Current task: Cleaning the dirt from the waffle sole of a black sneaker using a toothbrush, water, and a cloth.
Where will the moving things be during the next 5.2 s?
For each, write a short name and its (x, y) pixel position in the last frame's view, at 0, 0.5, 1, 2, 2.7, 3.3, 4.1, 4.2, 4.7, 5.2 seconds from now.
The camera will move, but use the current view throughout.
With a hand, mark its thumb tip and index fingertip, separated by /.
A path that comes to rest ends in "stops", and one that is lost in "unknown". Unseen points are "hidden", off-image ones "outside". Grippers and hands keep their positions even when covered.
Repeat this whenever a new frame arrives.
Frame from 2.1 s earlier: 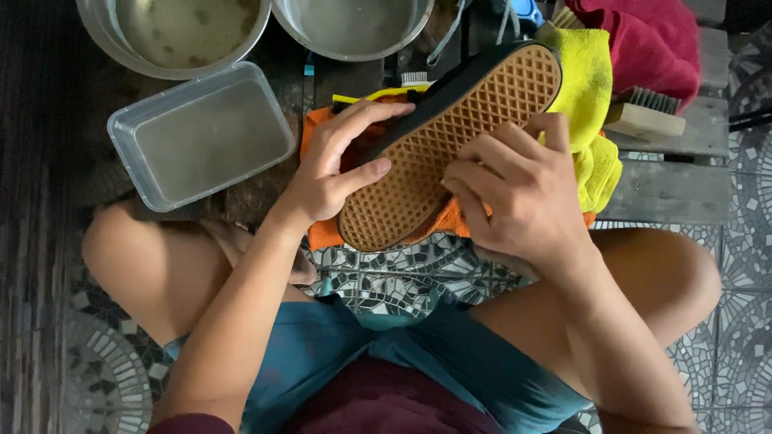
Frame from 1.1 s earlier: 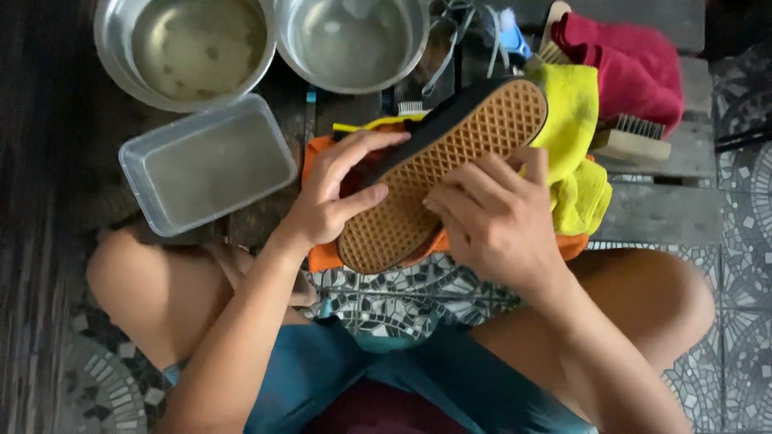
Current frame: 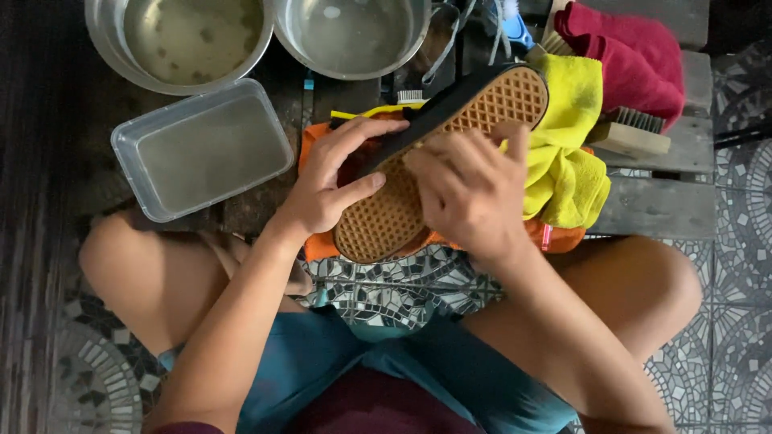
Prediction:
yellow microfiber cloth: (562, 147) (561, 148) (563, 149) (568, 100) (591, 132) (580, 108) (579, 109) (585, 140) (577, 125) (570, 146)
right hand: (425, 151)/(411, 160) (427, 150)/(414, 159) (417, 159)/(402, 169) (535, 88)/(534, 103) (490, 167)/(466, 179) (512, 145)/(493, 175) (511, 140)/(499, 149) (487, 173)/(467, 190) (484, 156)/(476, 162) (435, 211)/(436, 220)

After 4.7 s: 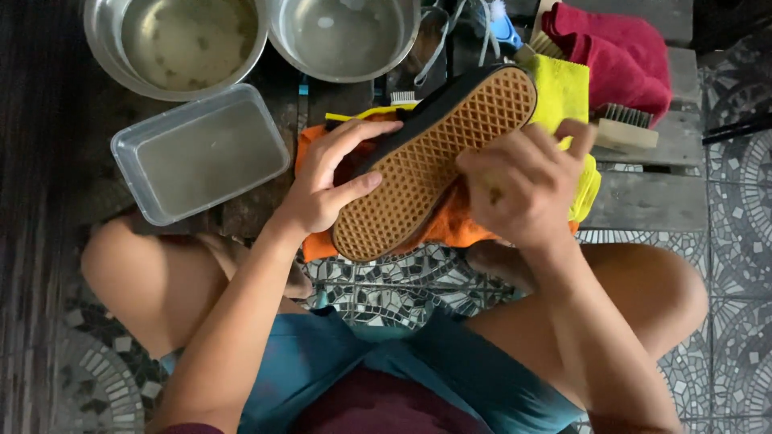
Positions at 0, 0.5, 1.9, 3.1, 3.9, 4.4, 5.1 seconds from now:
black sneaker with gum waffle sole: (429, 160) (431, 160) (429, 159) (392, 106) (431, 121) (426, 95) (435, 119)
yellow microfiber cloth: (564, 121) (558, 141) (565, 126) (562, 125) (592, 110) stops
thin metal dental pick: hidden hidden hidden (476, 121) hidden hidden (609, 130)
left hand: (388, 174)/(402, 126) (387, 174)/(401, 126) (389, 176)/(400, 120) (329, 132)/(357, 117) (387, 127)/(395, 122) (375, 103)/(386, 94) (400, 132)/(404, 111)
right hand: (477, 153)/(469, 159) (430, 208)/(431, 217) (496, 159)/(474, 166) (543, 122)/(544, 83) (486, 122)/(497, 116) (493, 148)/(486, 145) (692, 63)/(684, 45)

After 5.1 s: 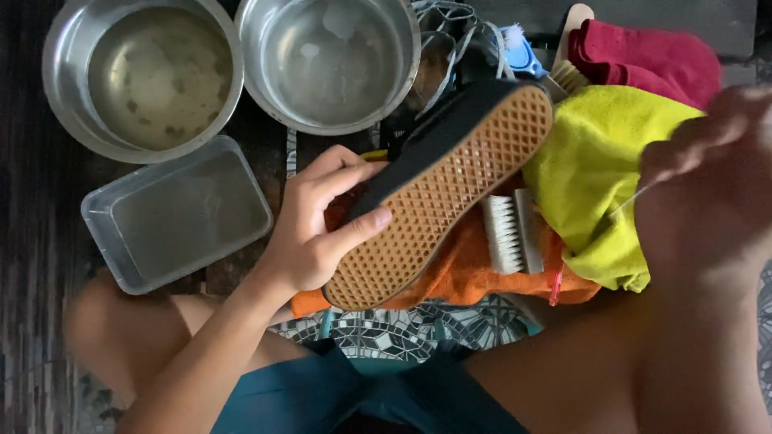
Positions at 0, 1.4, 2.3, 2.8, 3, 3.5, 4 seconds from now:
thin metal dental pick: (645, 189) (518, 299) (519, 296) (522, 285) (522, 294) (521, 280) (514, 315)
right hand: (761, 117)/(752, 95) (474, 289)/(475, 278) (475, 284)/(473, 279) (480, 280)/(468, 274) (478, 278)/(467, 276) (479, 276)/(470, 276) (458, 291)/(464, 277)

